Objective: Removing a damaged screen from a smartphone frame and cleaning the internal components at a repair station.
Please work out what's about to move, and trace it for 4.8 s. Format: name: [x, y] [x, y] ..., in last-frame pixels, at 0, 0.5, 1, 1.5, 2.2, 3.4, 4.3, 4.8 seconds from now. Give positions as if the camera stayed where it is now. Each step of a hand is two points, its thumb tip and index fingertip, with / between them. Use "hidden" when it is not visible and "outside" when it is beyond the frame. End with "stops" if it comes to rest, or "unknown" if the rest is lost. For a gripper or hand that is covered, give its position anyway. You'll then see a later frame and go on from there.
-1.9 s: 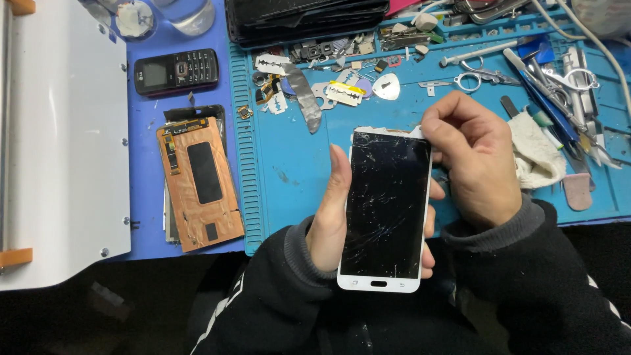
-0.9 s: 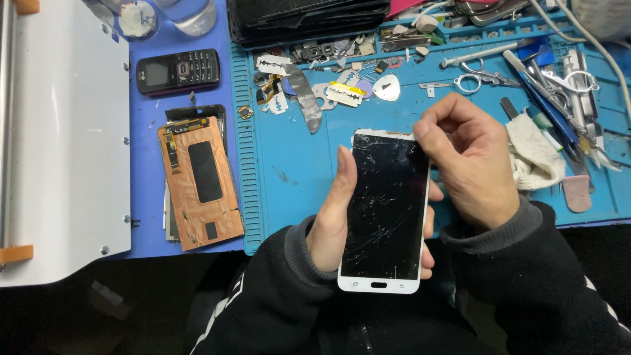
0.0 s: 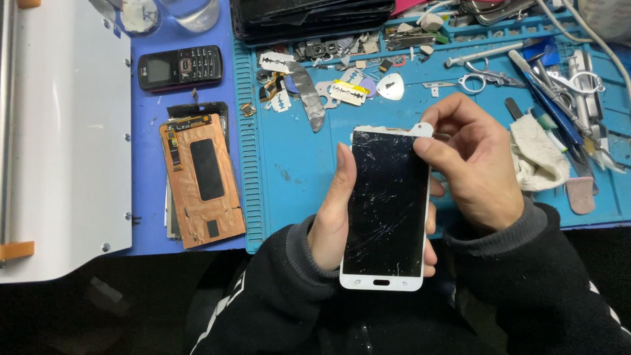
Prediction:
left hand: [331, 143]/[435, 186] [333, 143]/[434, 185] [332, 144]/[429, 187] [345, 149]/[434, 180] [343, 147]/[434, 189] [349, 151]/[436, 190] [329, 155]/[428, 201] [338, 150]/[436, 189]
right hand: [420, 145]/[425, 128] [431, 124]/[423, 128] [416, 140]/[421, 127] [411, 151]/[427, 131] [414, 140]/[425, 133] [423, 137]/[424, 138] [400, 154]/[409, 135] [407, 160]/[414, 126]

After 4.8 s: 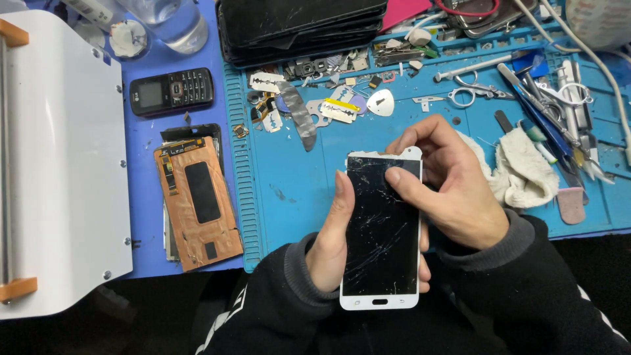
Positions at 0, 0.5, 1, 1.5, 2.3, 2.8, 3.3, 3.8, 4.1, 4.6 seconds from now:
cracked white-bezel smartphone screen: [382, 229] [378, 238] [367, 246] [346, 254] [382, 228] stops
left hand: [329, 171]/[423, 209] [317, 180]/[421, 201] [303, 198]/[410, 230] [272, 229]/[376, 221] [313, 178]/[427, 202] [334, 172]/[432, 194] [335, 172]/[426, 214] [333, 176]/[422, 190] [334, 173]/[426, 206] [336, 173]/[428, 205]
right hand: [396, 180]/[402, 148] [398, 191]/[399, 160] [391, 179]/[387, 179] [356, 178]/[355, 186] [426, 182]/[415, 170] [428, 161]/[419, 172] [406, 172]/[410, 167] [405, 187]/[407, 167] [407, 176]/[407, 168] [401, 186]/[409, 163]

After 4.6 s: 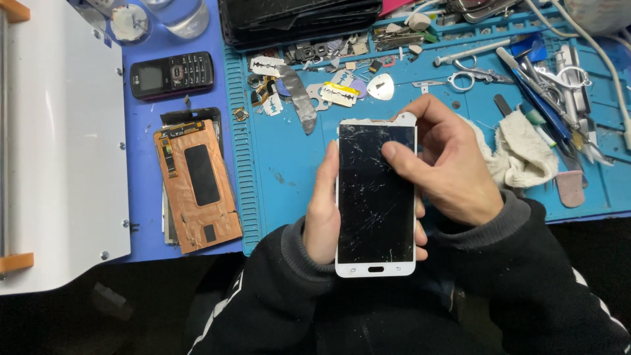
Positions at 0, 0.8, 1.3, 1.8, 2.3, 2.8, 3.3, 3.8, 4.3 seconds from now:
left hand: [327, 142]/[417, 171] [333, 147]/[421, 186] [333, 149]/[422, 190] [334, 149]/[420, 190] [332, 147]/[420, 189] [335, 145]/[422, 196] [336, 145]/[421, 202] [333, 145]/[420, 192] [342, 144]/[421, 208]
right hand: [391, 152]/[399, 131] [388, 150]/[397, 137] [384, 150]/[388, 139] [379, 148]/[386, 140] [376, 151]/[386, 140] [381, 143]/[385, 138] [378, 143]/[385, 137] [376, 143]/[382, 138] [383, 133]/[381, 134]

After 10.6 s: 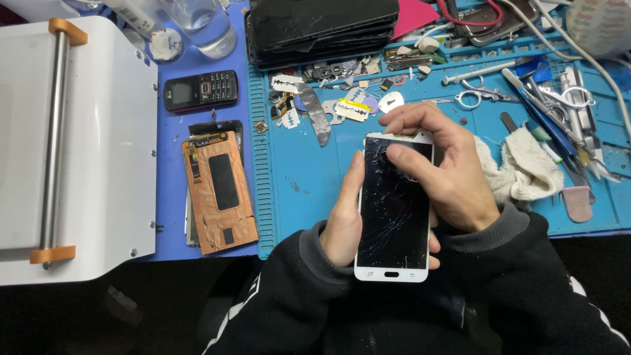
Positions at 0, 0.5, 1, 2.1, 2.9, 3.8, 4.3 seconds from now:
left hand: [351, 150]/[434, 193] [352, 150]/[432, 202] [352, 151]/[435, 192] [355, 152]/[436, 177] [353, 152]/[434, 178] [353, 152]/[433, 171] [354, 152]/[432, 170]
right hand: [393, 156]/[393, 141] [392, 156]/[389, 142] [387, 156]/[388, 142] [376, 160]/[389, 147] [387, 153]/[386, 145] [393, 169]/[387, 143] [390, 167]/[387, 142]

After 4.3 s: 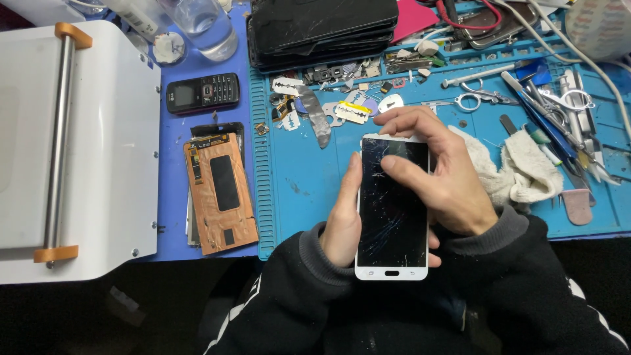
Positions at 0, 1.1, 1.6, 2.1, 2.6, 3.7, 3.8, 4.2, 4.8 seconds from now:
left hand: [352, 152]/[429, 170] [349, 154]/[433, 180] [346, 153]/[431, 192] [348, 154]/[432, 193] [347, 152]/[430, 190] [346, 154]/[429, 169] [345, 153]/[427, 180] [345, 153]/[425, 166] [341, 154]/[423, 165]
right hand: [388, 167]/[384, 142] [383, 150]/[388, 146] [401, 144]/[385, 138] [400, 145]/[388, 144] [405, 160]/[383, 141] [399, 166]/[392, 140] [408, 151]/[392, 139] [389, 170]/[391, 143] [388, 164]/[393, 137]

